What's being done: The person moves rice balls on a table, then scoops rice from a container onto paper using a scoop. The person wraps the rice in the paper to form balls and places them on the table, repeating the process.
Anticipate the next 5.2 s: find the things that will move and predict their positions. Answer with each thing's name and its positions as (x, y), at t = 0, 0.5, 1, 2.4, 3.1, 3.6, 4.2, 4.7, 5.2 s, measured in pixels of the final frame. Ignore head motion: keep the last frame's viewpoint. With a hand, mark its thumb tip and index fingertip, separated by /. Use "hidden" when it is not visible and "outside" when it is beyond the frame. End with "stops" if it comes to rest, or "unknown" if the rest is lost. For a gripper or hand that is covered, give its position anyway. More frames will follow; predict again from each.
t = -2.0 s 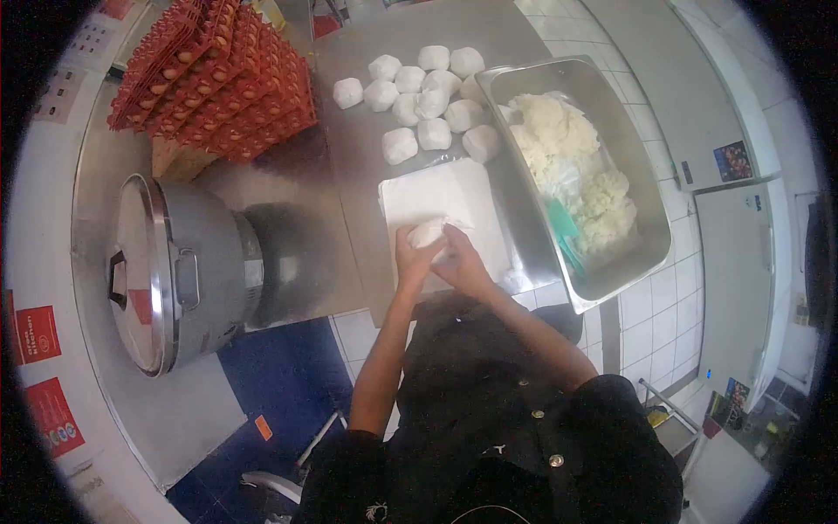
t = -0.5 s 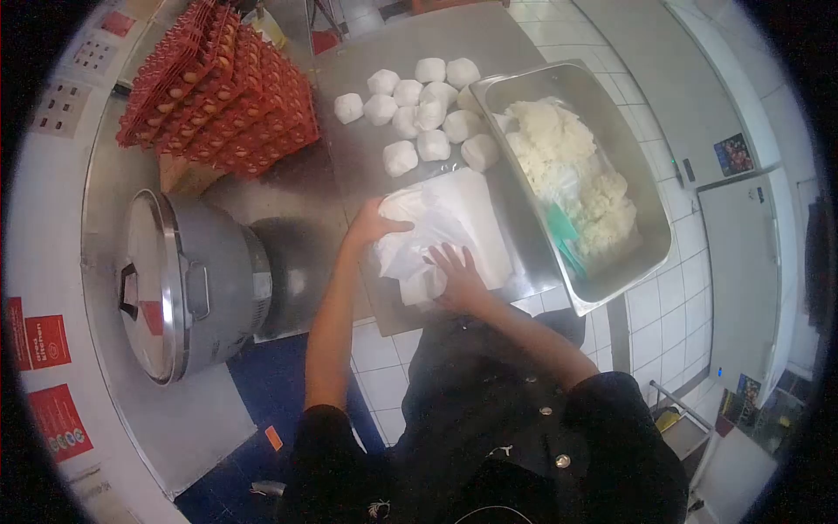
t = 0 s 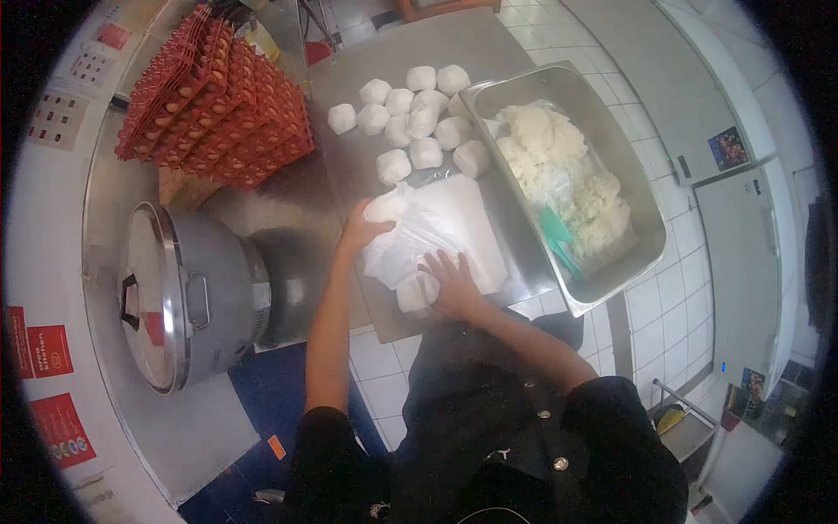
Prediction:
white wrapped rice ball: (384, 208) (393, 213) (371, 200) (432, 242) (419, 238) (411, 253) (426, 246) stops
white wrapping paper sheet: (419, 236) (429, 234) (415, 232) (419, 253) (414, 250) (409, 262) (429, 252) (433, 244) (432, 244)
left hand: (395, 224)/(382, 203) (401, 235)/(380, 204) (374, 219)/(352, 189) (428, 275)/(402, 233) (451, 291)/(434, 260) (460, 291)/(434, 260) (429, 277)/(418, 249) (411, 260)/(411, 254) (411, 245)/(409, 243)
right hand: (429, 302)/(422, 266) (431, 301)/(423, 265) (431, 302)/(422, 265) (432, 256)/(422, 237) (440, 242)/(422, 222) (444, 250)/(425, 241) (453, 268)/(441, 243) (461, 239)/(456, 232) (454, 227)/(457, 224)

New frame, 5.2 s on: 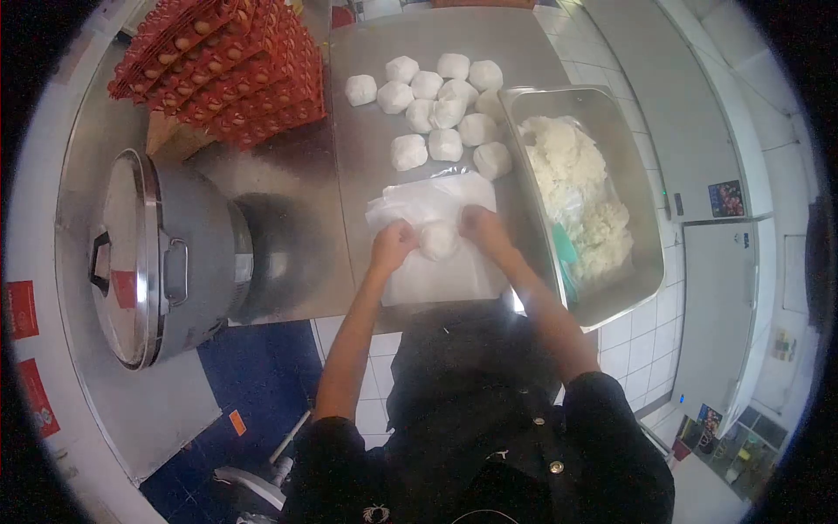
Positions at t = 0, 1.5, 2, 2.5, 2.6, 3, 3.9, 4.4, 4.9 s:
white wrapped rice ball: (437, 240) (437, 239) (471, 100) (482, 103) stops
green plastic scoop: (563, 246) (563, 246) (563, 246) (563, 246) (564, 256) (570, 236) (570, 183) (562, 216) (562, 241)
white wrapping paper sheet: (437, 241) (436, 239) (469, 101) hidden hidden hidden hidden hidden hidden
left hand: (415, 238)/(412, 236) (423, 230)/(421, 230) (440, 292)/(431, 246) (431, 299)/(430, 250) (435, 299)/(431, 250) (435, 299)/(431, 252) (454, 273)/(430, 246) stops
right hand: (464, 228)/(467, 225) (437, 259)/(444, 233) (482, 101)/(487, 115) (567, 218)/(581, 214) (582, 274)/(587, 270) (573, 269)/(580, 263) (588, 195)/(594, 197) (582, 222)/(583, 238) (577, 260)/(588, 269)

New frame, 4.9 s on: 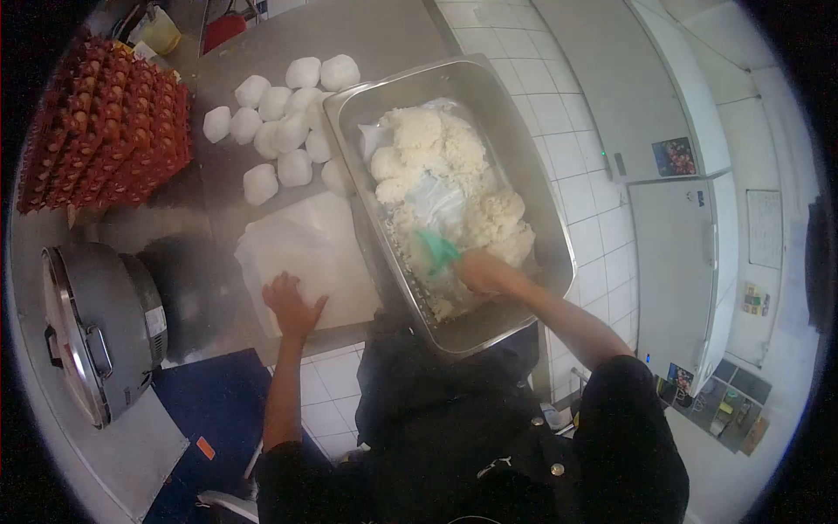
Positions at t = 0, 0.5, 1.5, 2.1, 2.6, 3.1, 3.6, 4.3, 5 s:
green plastic scoop: (439, 249) (449, 207) (453, 259) (451, 213) (430, 227) (451, 256) (326, 306) (285, 281) (283, 279)
scooped mound of rice: hidden hidden hidden (432, 210) (411, 227) (426, 238) (311, 291) hidden hidden
left hand: (324, 297)/(296, 278) (322, 298)/(295, 279) (322, 299)/(296, 280) (322, 297)/(295, 279) (322, 297)/(294, 280) (317, 300)/(294, 285) (287, 304)/(268, 264) (281, 315)/(251, 260) (279, 314)/(242, 261)
right hand: (453, 272)/(472, 278) (468, 218)/(479, 236) (466, 279)/(478, 271) (466, 233)/(467, 252) (449, 247)/(451, 257) (470, 267)/(457, 292) (356, 316)/(346, 330) (305, 306)/(312, 299) (304, 306)/(310, 291)

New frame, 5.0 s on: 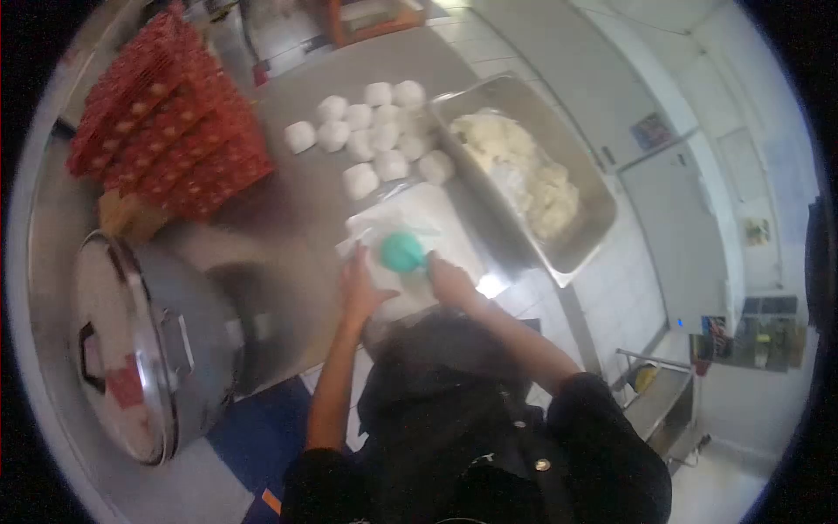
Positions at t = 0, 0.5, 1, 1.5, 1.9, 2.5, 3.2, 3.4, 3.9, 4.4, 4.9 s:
green plastic scoop: (403, 253) (568, 183) (526, 209) (544, 207) (434, 250) (420, 250) (415, 262) (414, 259) (403, 251) (537, 213) (529, 219)
left hand: (396, 293)/(359, 242) (396, 293)/(383, 226) (397, 287)/(394, 215) (397, 284)/(394, 215) (368, 250)/(377, 205) (402, 209)/(399, 204) (414, 224)/(411, 212) (416, 223)/(414, 212) (402, 303)/(395, 286) (396, 324)/(393, 328) (396, 306)/(390, 295)
right hand: (427, 274)/(430, 260) (579, 207)/(581, 207) (544, 217)/(544, 218) (572, 218)/(561, 226) (474, 256)/(463, 268) (443, 267)/(443, 260) (423, 289)/(422, 263) (420, 288)/(419, 263) (421, 275)/(425, 265) (542, 222)/(545, 208) (447, 294)/(435, 281)

